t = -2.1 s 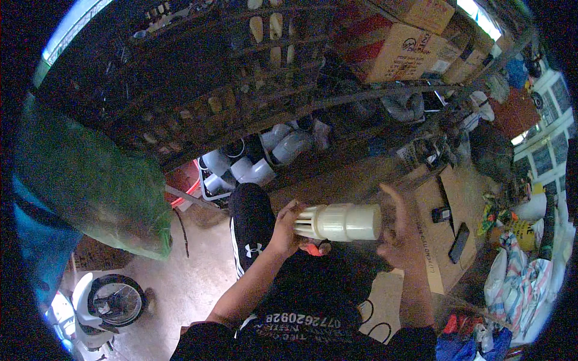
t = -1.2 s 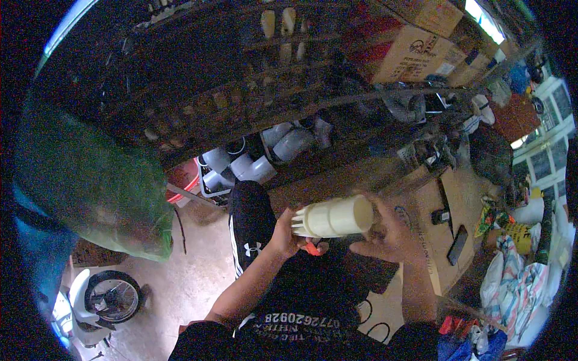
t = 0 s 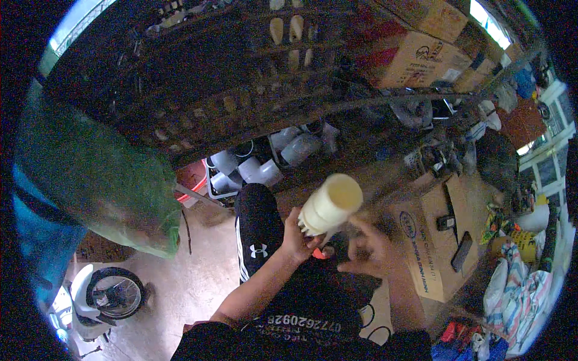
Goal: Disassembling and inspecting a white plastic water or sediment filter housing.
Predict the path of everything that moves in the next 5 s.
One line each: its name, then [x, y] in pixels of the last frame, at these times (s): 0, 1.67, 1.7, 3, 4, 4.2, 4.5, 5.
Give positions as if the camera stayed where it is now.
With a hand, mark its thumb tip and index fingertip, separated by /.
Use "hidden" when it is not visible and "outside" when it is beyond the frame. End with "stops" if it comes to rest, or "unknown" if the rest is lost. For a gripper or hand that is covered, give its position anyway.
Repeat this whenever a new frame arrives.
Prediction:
white slotted plastic filter housing: [329, 206] [320, 196] [315, 190] [324, 195] [345, 228] [347, 234] [350, 241] [356, 233]
left hand: [297, 207]/[323, 210] [292, 197]/[315, 198] [290, 195]/[311, 194] [294, 194]/[314, 191] [300, 200]/[310, 197] [304, 203]/[312, 202] [304, 210]/[316, 209] [312, 208]/[315, 201]
right hand: [343, 266]/[352, 217] [334, 264]/[340, 219] [333, 279]/[332, 234] [317, 263]/[336, 207] [331, 254]/[352, 218] [330, 260]/[342, 222] [326, 271]/[340, 223] [336, 259]/[352, 215]

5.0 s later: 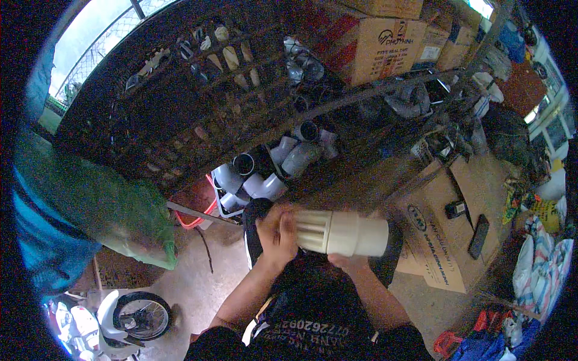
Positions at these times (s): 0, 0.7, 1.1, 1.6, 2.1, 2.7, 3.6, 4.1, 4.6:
white slotted plastic filter housing: [340, 233] [314, 228] [293, 220] [322, 261] [329, 251] [323, 263] [331, 254] [331, 256] [323, 256]
dark cleaning rag: hidden [313, 286] [393, 225] [324, 223] [356, 178] [365, 201] [363, 219] [355, 221] [338, 209]
left hand: [288, 213]/[295, 207] [303, 224]/[312, 213] [273, 210]/[294, 204] [320, 232]/[325, 222] [314, 230]/[323, 224] [313, 231]/[331, 236] [328, 254]/[332, 238] [331, 257]/[334, 238] [316, 238]/[307, 214]
right hand: [325, 261]/[340, 216] [310, 296]/[313, 275] [386, 234]/[388, 219] [320, 230]/[333, 216] [331, 196]/[353, 178] [351, 209]/[377, 189] [371, 208]/[374, 204] [355, 217]/[354, 206] [325, 224]/[349, 194]

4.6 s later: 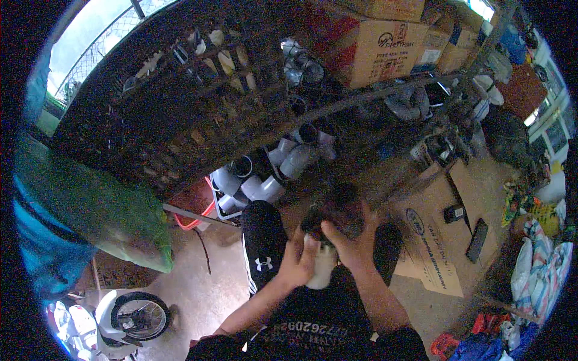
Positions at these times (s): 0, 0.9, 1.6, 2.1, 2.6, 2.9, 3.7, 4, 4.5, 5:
white slotted plastic filter housing: [321, 260] [317, 230] [317, 224] [312, 224] [305, 221] [309, 227] [310, 244] [316, 241] [310, 241] [308, 235]
dark cleaning rag: [336, 213] [363, 223] [347, 235] [346, 230] [326, 248] [336, 234] [338, 228] [342, 225] [338, 241] [346, 240]
left hand: [314, 242]/[305, 218] [314, 232]/[305, 212] [320, 237]/[305, 213] [315, 236]/[298, 214] [307, 231]/[292, 211] [310, 231]/[298, 209] [305, 233]/[309, 220] [310, 233]/[308, 216] [306, 235]/[306, 220] [305, 236]/[299, 215]
right hand: [322, 228]/[347, 198] [355, 226]/[372, 204] [341, 227]/[354, 217] [337, 221]/[346, 213] [321, 244]/[323, 232] [331, 225]/[337, 215] [334, 229]/[345, 218] [338, 223]/[350, 210] [332, 238]/[340, 219] [333, 234]/[341, 222]

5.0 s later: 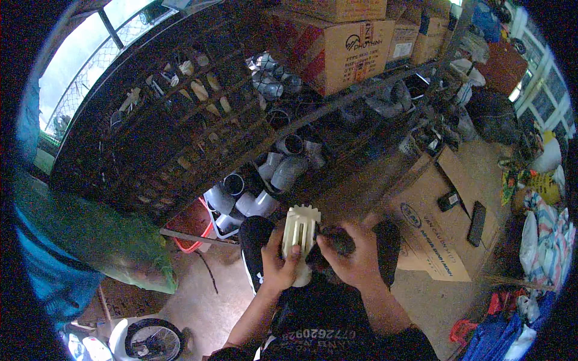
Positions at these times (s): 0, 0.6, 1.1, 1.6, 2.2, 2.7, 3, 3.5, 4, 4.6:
white slotted plastic filter housing: [300, 244] [306, 249] [307, 255] [298, 253] [303, 258] [304, 259] [306, 262] [300, 258] [292, 257] [295, 262]
dark cleaning rag: [336, 244] [342, 249] [346, 239] [334, 249] [340, 239] [350, 237] [351, 254] [338, 249] [326, 266] [337, 252]
left hand: [297, 245]/[289, 226] [293, 241]/[301, 224] [296, 251]/[303, 229] [281, 249]/[294, 230] [291, 258]/[307, 238] [301, 265]/[309, 242] [292, 262]/[311, 244] [297, 267]/[304, 241] [278, 259]/[294, 234] [278, 262]/[296, 232]
right hand: [322, 240]/[329, 228] [321, 253]/[329, 237] [329, 234]/[338, 222] [318, 244]/[326, 231] [325, 234]/[332, 223] [333, 231]/[344, 223] [331, 253]/[342, 243] [322, 247]/[329, 237] [311, 264]/[317, 253] [319, 254]/[324, 241]

